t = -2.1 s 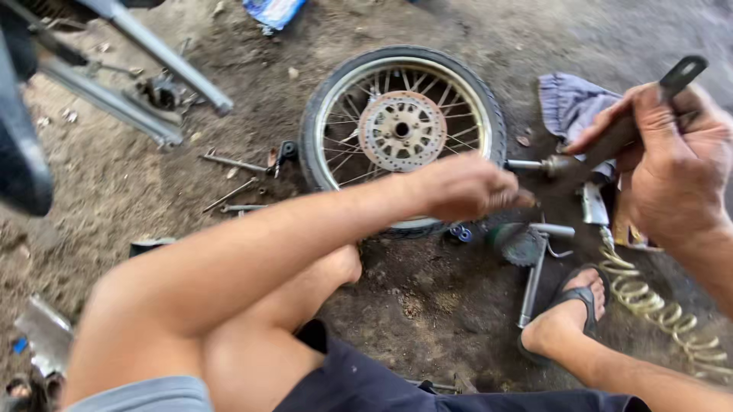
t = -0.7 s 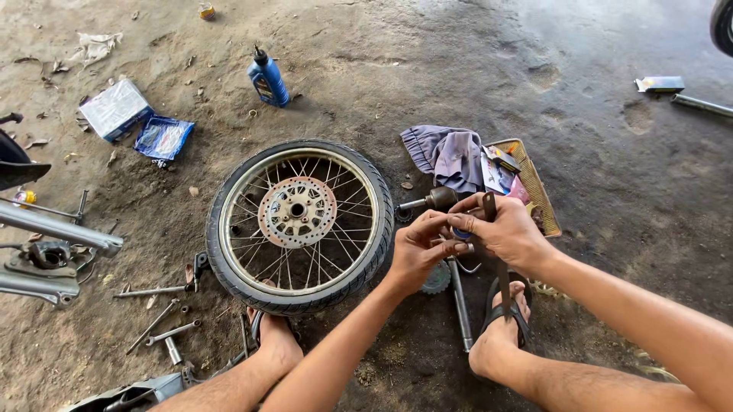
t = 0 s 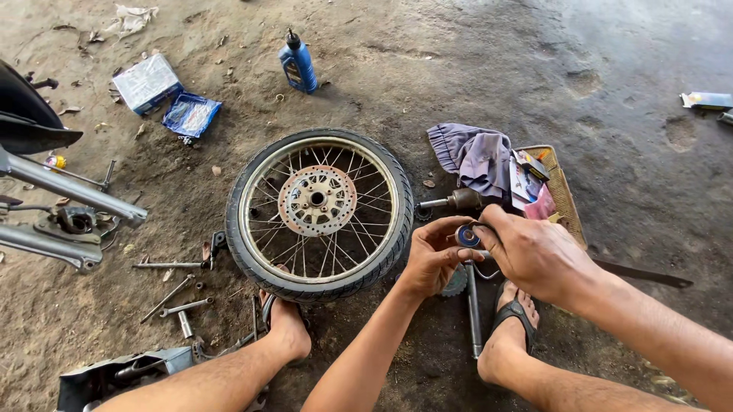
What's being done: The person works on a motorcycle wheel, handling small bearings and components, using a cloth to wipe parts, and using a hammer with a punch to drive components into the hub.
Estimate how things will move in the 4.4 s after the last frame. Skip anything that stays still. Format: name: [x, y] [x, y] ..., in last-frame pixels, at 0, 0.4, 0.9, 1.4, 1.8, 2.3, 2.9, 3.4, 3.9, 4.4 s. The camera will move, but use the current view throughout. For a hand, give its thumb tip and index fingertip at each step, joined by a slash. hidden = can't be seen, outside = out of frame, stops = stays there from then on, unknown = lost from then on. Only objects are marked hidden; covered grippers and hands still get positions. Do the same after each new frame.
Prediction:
hacksaw blade: [596, 264] [600, 269] [601, 263] [600, 271] [486, 241] [599, 283] hidden hidden hidden hidden
small ball bearing: [467, 236] [461, 227] [460, 227] [458, 231] [466, 239] [457, 232] [464, 244] [464, 239] [460, 237] [455, 288]
left hand: [472, 256]/[466, 223] [465, 247]/[461, 215] [469, 247]/[462, 213] [464, 247]/[459, 215] [467, 252]/[470, 221] [460, 248]/[456, 215] [463, 260]/[466, 226] [466, 255]/[469, 225] [464, 251]/[463, 227] [457, 302]/[459, 283]
right hand: [477, 231]/[490, 234] [481, 236]/[485, 237] [476, 234]/[481, 239] [475, 237]/[478, 250] [475, 246]/[481, 260] [472, 245]/[477, 246] [468, 254]/[476, 268] [469, 248]/[477, 263] [475, 250]/[468, 246] [499, 233]/[508, 228]

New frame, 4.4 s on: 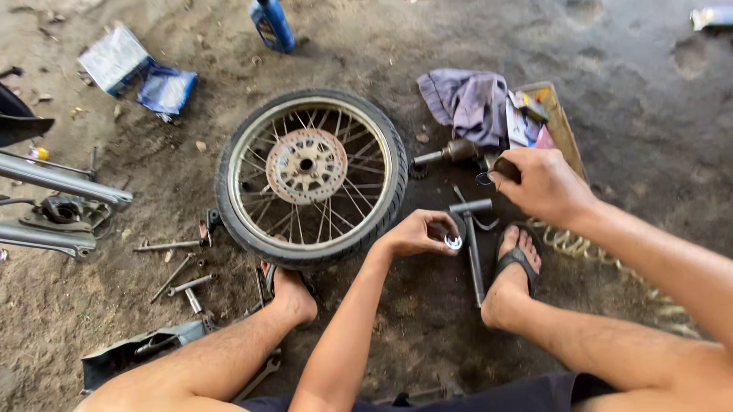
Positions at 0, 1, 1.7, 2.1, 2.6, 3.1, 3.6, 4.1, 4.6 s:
hacksaw blade: hidden [489, 226] [590, 235] [489, 206] [527, 211] [584, 219] [578, 214] [585, 213] hidden
small ball bearing: [452, 241] [438, 280] stops
small ball bearing: hidden [410, 236] [410, 236] [410, 237] [436, 205] [456, 190] [448, 187] [447, 190] [459, 195]
blue bearing seal: [484, 179] hidden [447, 299] stops
left hand: [455, 255]/[456, 235] [478, 242]/[477, 241] [443, 296]/[437, 293] [409, 247]/[397, 231] [442, 212]/[433, 195] [462, 202]/[453, 177] [457, 200]/[447, 175] [453, 202]/[442, 178] [460, 211]/[455, 183]
right hand: [494, 179]/[504, 173] [490, 240]/[495, 233] [484, 237]/[484, 221] [475, 205]/[495, 213] [476, 203]/[476, 202] [469, 188]/[481, 196] [463, 194]/[477, 196] [463, 199]/[471, 203] [462, 202]/[476, 220]

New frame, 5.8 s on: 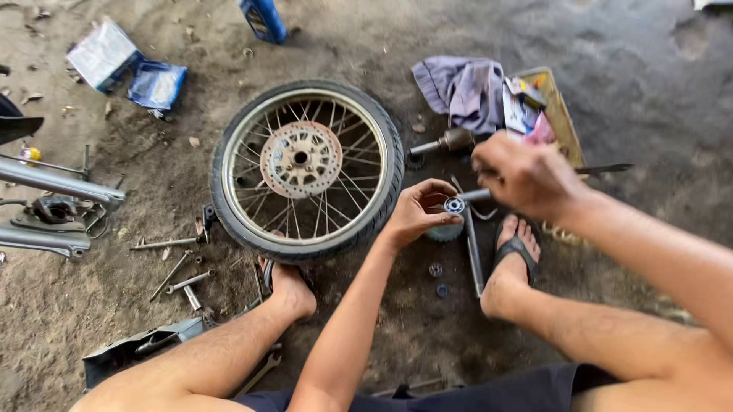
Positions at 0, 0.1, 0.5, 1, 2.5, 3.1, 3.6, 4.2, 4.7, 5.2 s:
hacksaw blade: [578, 172] [626, 185] [629, 277] [567, 285] stops
small ball bearing: [455, 206] [447, 232] [418, 256] hidden [413, 261] stops
blue bearing seal: hidden [501, 152] [521, 199] [535, 233] [459, 274] stops
green grease jar: [444, 231] [444, 231] [444, 231] [447, 216] [460, 163] [420, 189] [373, 205] [402, 211] [400, 221] [402, 226]
dark round jar lid: [444, 228] [444, 228] [444, 228] [449, 215] [480, 154] [450, 194] [458, 254] [463, 272] [463, 279] [454, 278]
left hand: [461, 220]/[453, 194] [451, 246]/[451, 225] [420, 265]/[416, 252] [446, 234]/[427, 201] [468, 191]/[450, 125] [405, 150]/[425, 154] [353, 176]/[394, 154] [375, 194]/[412, 149] [388, 197]/[425, 151] [385, 203]/[426, 154]
right hand: [480, 175]/[481, 160] [510, 157]/[506, 146] [583, 228]/[589, 235] [543, 235]/[544, 236] [458, 182]/[477, 115] [454, 222]/[438, 166] [460, 296]/[439, 186] [420, 273]/[441, 223] [422, 268]/[435, 257] [426, 261]/[427, 258]

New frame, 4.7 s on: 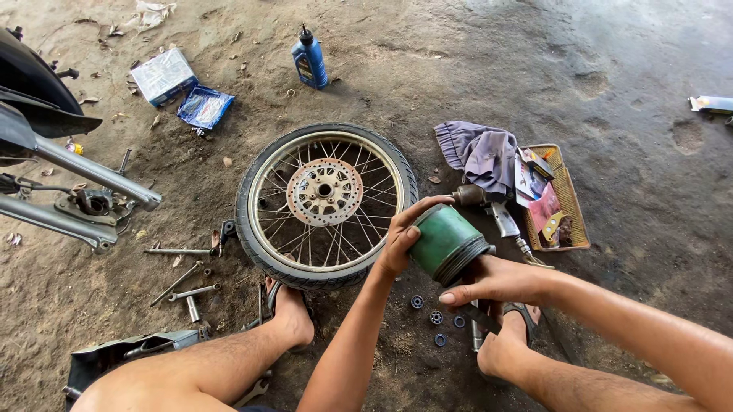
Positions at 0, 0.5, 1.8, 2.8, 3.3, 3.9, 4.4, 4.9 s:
small ball bearing: [417, 302] [417, 302] [417, 302] [452, 287] [473, 226] [479, 232] [472, 227] [465, 222]
green grease jar: [446, 243] [450, 246] [441, 253] [453, 270] stops
dark round jar lid: [476, 314] [467, 313] [515, 239] [505, 292] stops
left hand: [417, 231]/[451, 197] [413, 235]/[451, 200] [434, 281]/[422, 246] [456, 297]/[456, 275] [476, 240]/[471, 213] [480, 245]/[475, 220] [473, 239]/[469, 217] [467, 230]/[464, 212]
right hand: [438, 300]/[448, 294] [442, 294]/[439, 295] [523, 229]/[498, 201] [518, 263]/[520, 227] [519, 246]/[506, 228] [520, 249]/[501, 231] [516, 256]/[491, 227] [513, 268]/[480, 235]

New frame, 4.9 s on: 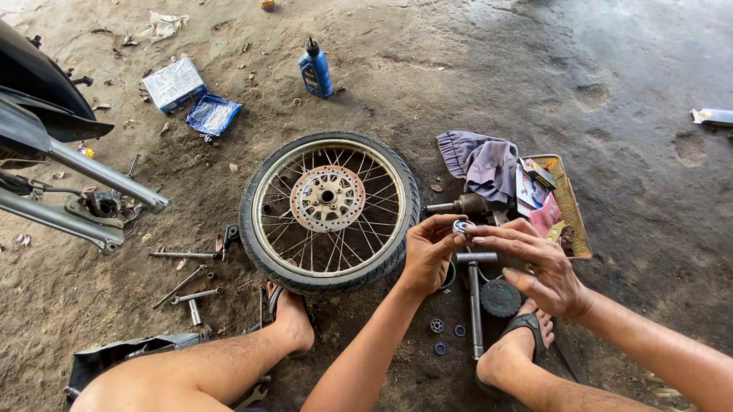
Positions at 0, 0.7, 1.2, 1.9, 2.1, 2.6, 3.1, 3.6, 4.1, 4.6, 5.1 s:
left hand: [464, 236]/[461, 218] [461, 238]/[466, 229] [456, 235]/[459, 223] [453, 230]/[456, 218] [454, 230]/[460, 218] [455, 228]/[469, 221] [450, 225]/[463, 218] [454, 226]/[462, 216] [458, 229]/[476, 230] [457, 228]/[474, 226] [469, 236]/[456, 215]
right hand: [506, 272]/[475, 240] [500, 279]/[481, 234] [506, 275]/[483, 233] [517, 244]/[490, 209] [521, 247]/[488, 217] [508, 260]/[478, 222] [505, 264]/[485, 236] [505, 270]/[480, 234] [506, 267]/[491, 231] [512, 273]/[505, 242] [512, 260]/[508, 232]

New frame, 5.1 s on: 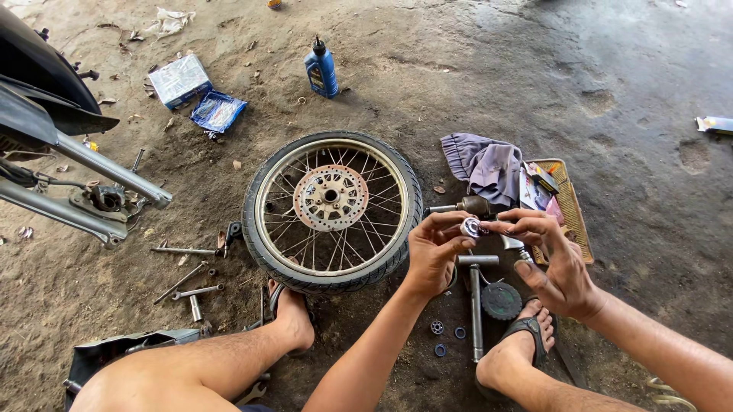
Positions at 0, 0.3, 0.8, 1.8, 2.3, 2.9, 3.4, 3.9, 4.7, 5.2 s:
small ball bearing: [436, 327] [436, 327] [436, 327] [436, 327] [436, 327] [445, 328] [451, 329] [489, 225] [478, 220] [476, 220]
small ball bearing: [471, 228] [469, 228] [458, 218] [460, 217] [478, 249] [459, 305] [453, 309] stops
left hand: [473, 238]/[461, 216] [480, 238]/[464, 223] [460, 223]/[453, 221] [461, 223]/[450, 225] [471, 266]/[475, 238] [454, 324]/[457, 306] [451, 339]/[451, 318] [494, 239]/[483, 211] [484, 231]/[469, 214] [471, 224]/[469, 210]
right hand: [518, 263]/[514, 235] [531, 237]/[512, 222] [518, 241]/[501, 226] [483, 262]/[479, 240] [561, 200]/[562, 188] [563, 206]/[562, 196] [568, 203]/[555, 193] [537, 252]/[527, 209] [521, 286]/[524, 221] [536, 279]/[523, 206]

